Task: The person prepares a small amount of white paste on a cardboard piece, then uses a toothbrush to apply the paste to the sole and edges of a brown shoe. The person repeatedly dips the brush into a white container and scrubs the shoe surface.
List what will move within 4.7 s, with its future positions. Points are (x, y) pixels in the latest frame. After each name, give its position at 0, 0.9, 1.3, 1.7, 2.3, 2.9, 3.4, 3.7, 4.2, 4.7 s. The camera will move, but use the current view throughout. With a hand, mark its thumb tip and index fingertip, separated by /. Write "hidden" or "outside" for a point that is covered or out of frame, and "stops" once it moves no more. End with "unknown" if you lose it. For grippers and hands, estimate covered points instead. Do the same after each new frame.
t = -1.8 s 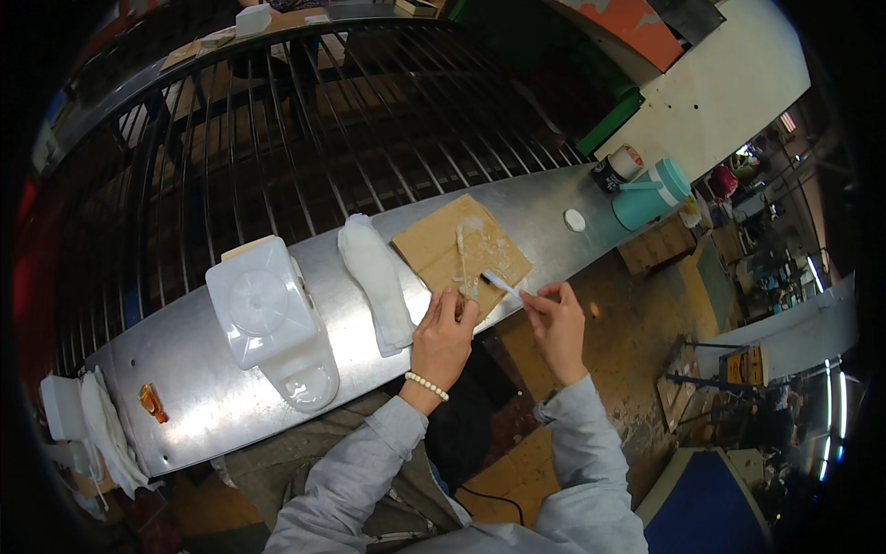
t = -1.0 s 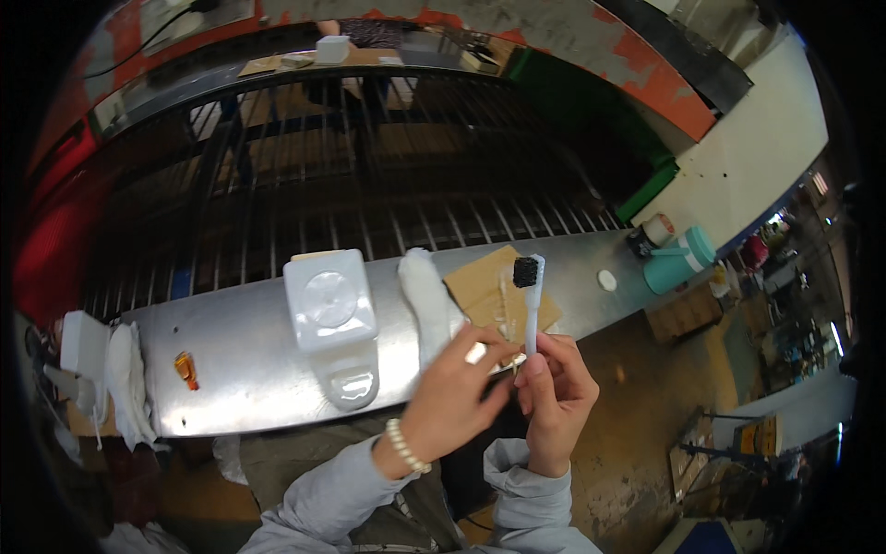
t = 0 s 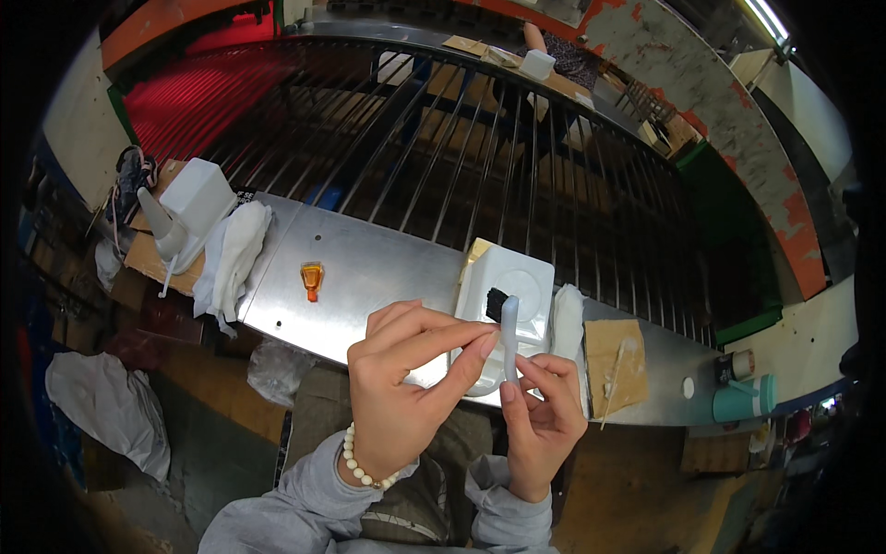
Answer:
white toothbrush with black bristles: (509, 339) (596, 324) (606, 326) (637, 348) (629, 356) (617, 354) (621, 362) (626, 376) (538, 377) (512, 373)
white fleece insole stack: (241, 256) (241, 256) (241, 256) (241, 256) (248, 245) (261, 266) (245, 212) (275, 254) (406, 337) (414, 352)
left hand: (485, 346)/(483, 325) (396, 345)/(402, 330) (373, 394)/(379, 371) (390, 428)/(380, 425) (246, 247)/(231, 236) (219, 251)/(212, 243) (238, 240)/(244, 234) (239, 240)/(273, 224) (377, 355)/(393, 329) (386, 347)/(392, 325)
right hand: (502, 386)/(516, 358) (567, 376)/(578, 352) (573, 379)/(586, 354) (612, 385)/(622, 363) (608, 388)/(617, 370) (599, 384)/(607, 369) (601, 392)/(610, 374) (595, 395)/(598, 375) (469, 384)/(467, 361) (421, 386)/(434, 362)

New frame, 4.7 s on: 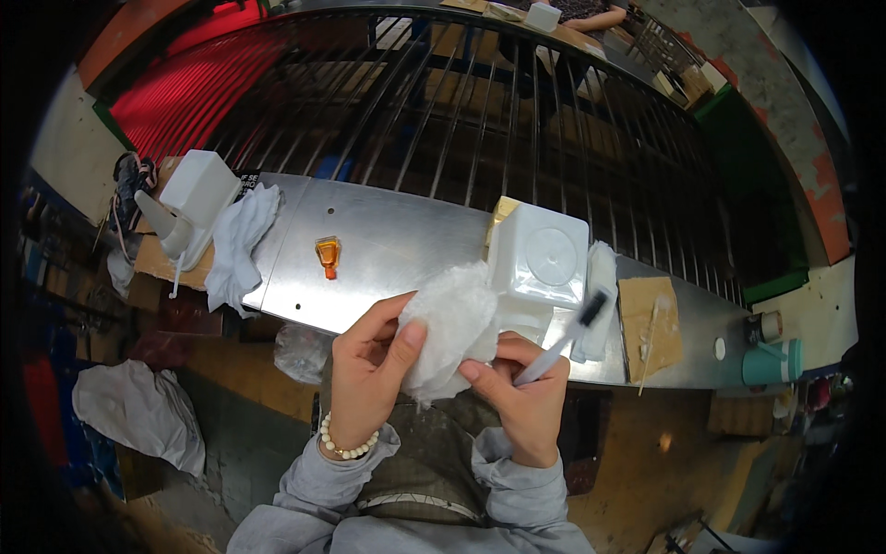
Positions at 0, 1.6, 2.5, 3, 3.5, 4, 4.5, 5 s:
white toothbrush with black bristles: (556, 346) hidden (590, 381) (618, 374) (627, 347) (650, 348) (645, 332) (683, 347)
white fleece insole stack: (450, 330) (608, 371) (474, 273) (548, 279) (563, 313) (564, 315) (573, 327) (537, 278)
left hand: (419, 328)/(423, 302) (490, 418)/(482, 338) (491, 275)/(468, 227) (526, 188)/(539, 203) (579, 303)/(575, 272) (561, 298)/(549, 252) (549, 359)/(552, 265) (529, 249)/(534, 233)
right hand: (460, 366)/(472, 339) (670, 355)/(655, 313) (487, 410)/(539, 324) (554, 378)/(575, 350) (561, 361)/(582, 339) (598, 343)/(599, 340) (592, 350)/(603, 329) (645, 384)/(645, 331)

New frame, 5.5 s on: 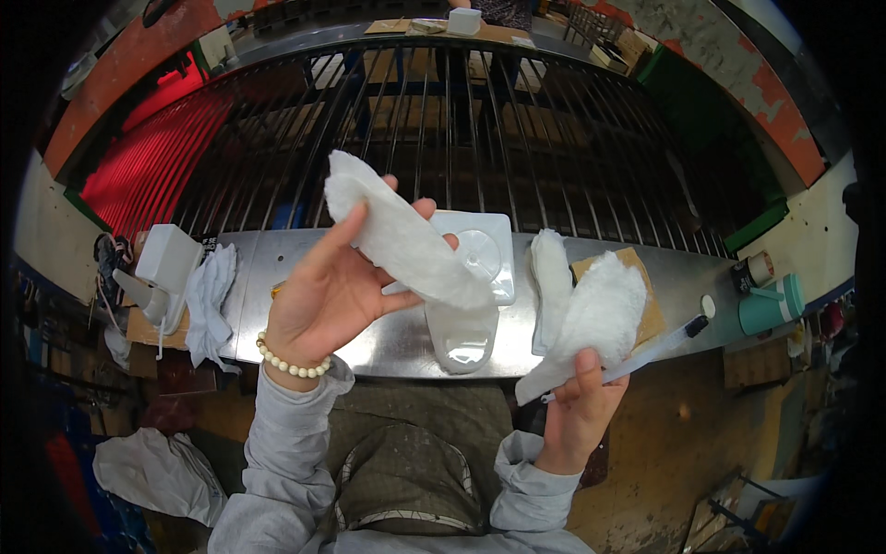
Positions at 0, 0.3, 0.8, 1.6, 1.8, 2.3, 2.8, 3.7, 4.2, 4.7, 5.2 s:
white toothbrush with black bristles: (648, 355) (643, 357) (638, 361) (532, 330) (618, 335) (522, 321) (527, 322) (571, 387) (513, 338) (561, 360) (611, 356)
white fleece insole stack: (406, 242) (410, 250) (409, 251) (481, 269) (450, 274) (417, 252) (409, 253) (395, 309) (412, 302) (459, 313) (571, 273)
left hand: (347, 205)/(394, 175) (334, 199)/(393, 173) (406, 276)/(417, 209) (449, 269)/(473, 246) (437, 253)/(461, 215) (391, 216)/(422, 178) (379, 212)/(414, 178) (344, 188)/(323, 180) (375, 196)/(390, 162) (387, 221)/(426, 222) (577, 232)/(561, 182)
right hand: (576, 354)/(592, 316) (585, 349)/(600, 318) (560, 353)/(575, 326) (466, 332)/(478, 286) (544, 330)/(533, 300) (454, 364)/(469, 332) (458, 356)/(473, 341) (479, 407)/(507, 385) (453, 389)/(483, 363) (479, 385)/(513, 368) (563, 352)/(574, 354)

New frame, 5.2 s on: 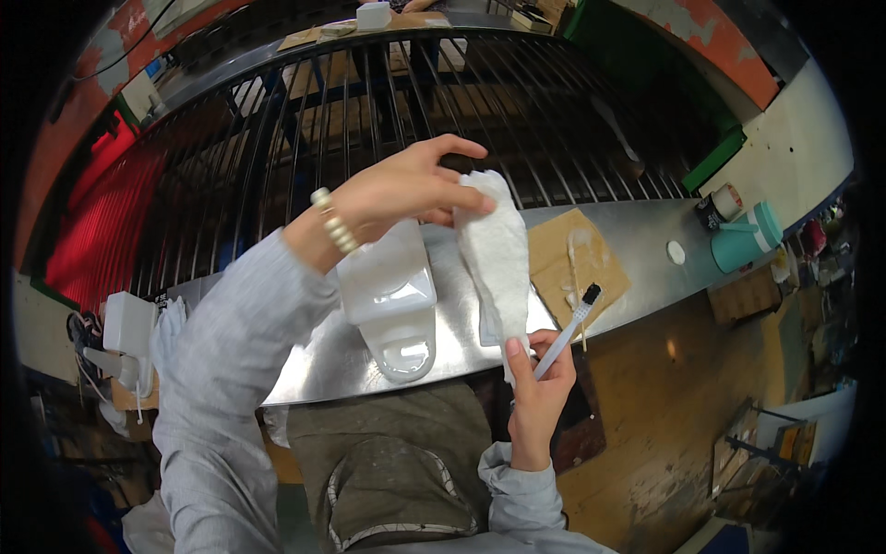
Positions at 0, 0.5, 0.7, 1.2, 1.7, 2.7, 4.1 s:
white toothbrush with black bristles: (565, 335) (549, 311) (545, 314) (578, 333) (553, 335) (422, 227) (373, 256)
white fleece insole stack: (494, 256) (492, 265) (491, 266) (463, 224) stops
left hand: (490, 210)/(472, 158) (482, 223)/(487, 200) (478, 226)/(483, 204) (478, 173)/(484, 148) (305, 355)/(313, 394) (374, 372)/(378, 340) (393, 385)/(389, 382)
right hand: (508, 341)/(523, 340) (502, 323)/(516, 323) (500, 326)/(518, 323) (535, 334)/(546, 335) (508, 353)/(519, 332) (420, 259)/(412, 236) (401, 321)/(375, 232)

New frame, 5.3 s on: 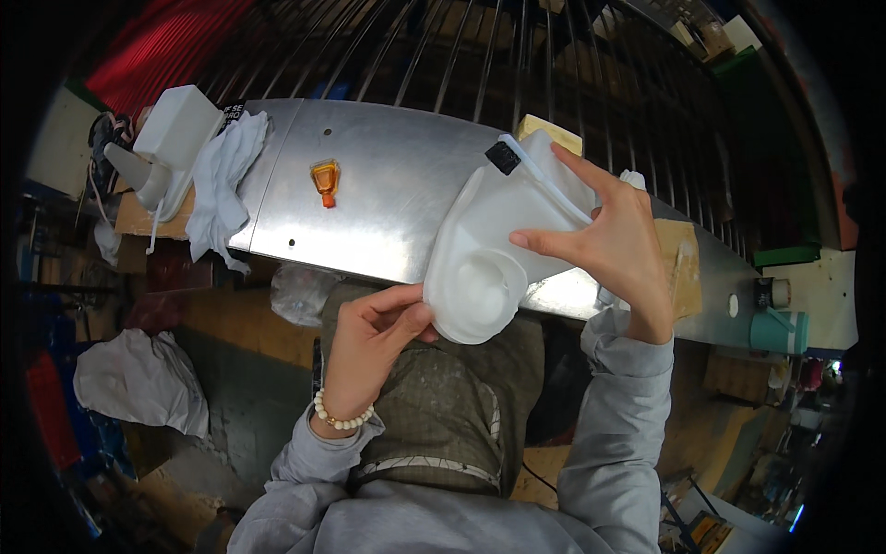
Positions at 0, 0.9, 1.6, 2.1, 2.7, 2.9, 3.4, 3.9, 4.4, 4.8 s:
white toothbrush with black bristles: (543, 180) (540, 164) (521, 161) (457, 125) (680, 251) (672, 251) stops
white plastic glue container: (507, 233) (497, 235) (474, 230) (454, 194) (464, 190) stops
left hand: (424, 304)/(438, 292) (385, 305)/(380, 336) (388, 390)/(364, 392) (412, 348)/(400, 351) (394, 338)/(387, 336) (400, 335)/(395, 331) (472, 350)/(473, 340) (668, 288)/(663, 281) (667, 294)/(661, 286) (668, 300)/(658, 295)
right hand: (521, 240)/(559, 150) (518, 247)/(555, 154) (494, 238)/(542, 154) (447, 201)/(453, 109) (663, 258)/(667, 259) (679, 267)/(680, 275) (675, 276)/(674, 281) (674, 278)/(673, 282) (678, 285)/(675, 285) (683, 288)/(682, 288)

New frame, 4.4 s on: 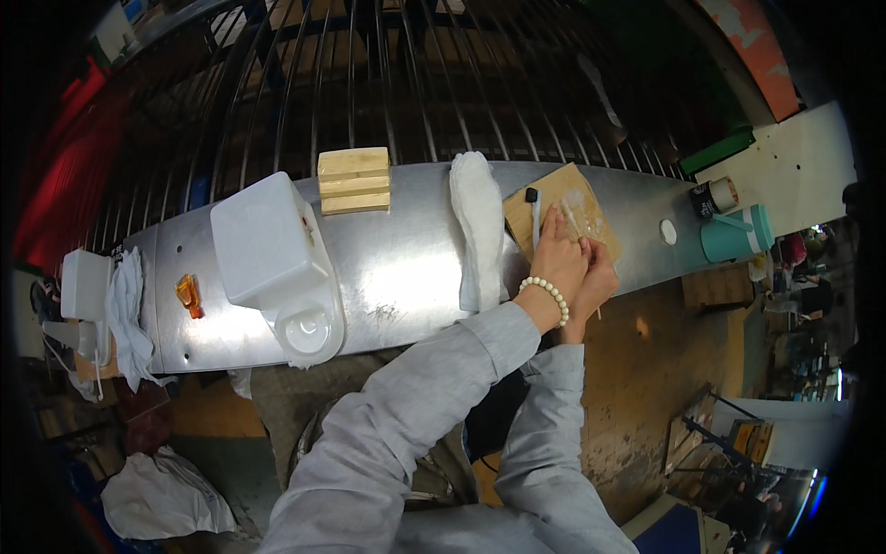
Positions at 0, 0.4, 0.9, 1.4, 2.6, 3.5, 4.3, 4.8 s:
white toothbrush with black bristles: (536, 222) (536, 222) (536, 222) (535, 238) (339, 387) (348, 342) (368, 345) (369, 367)
glue-coated wooden stick: (580, 242) (583, 250) (712, 259) (558, 255) (425, 354) (400, 330) (398, 366) (401, 341)
left hand: (576, 256)/(568, 249) (580, 262)/(569, 260) (574, 269)/(566, 260) (453, 261)/(476, 237) (335, 370)/(414, 422) (379, 361)/(382, 342) (391, 367)/(380, 336) (400, 377)/(392, 348)
right hand: (583, 242)/(582, 242) (589, 245)/(590, 244) (711, 281)/(708, 273) (527, 263)/(548, 263) (463, 329)/(444, 332) (466, 345)/(446, 323) (452, 362)/(437, 354) (460, 347)/(449, 336)

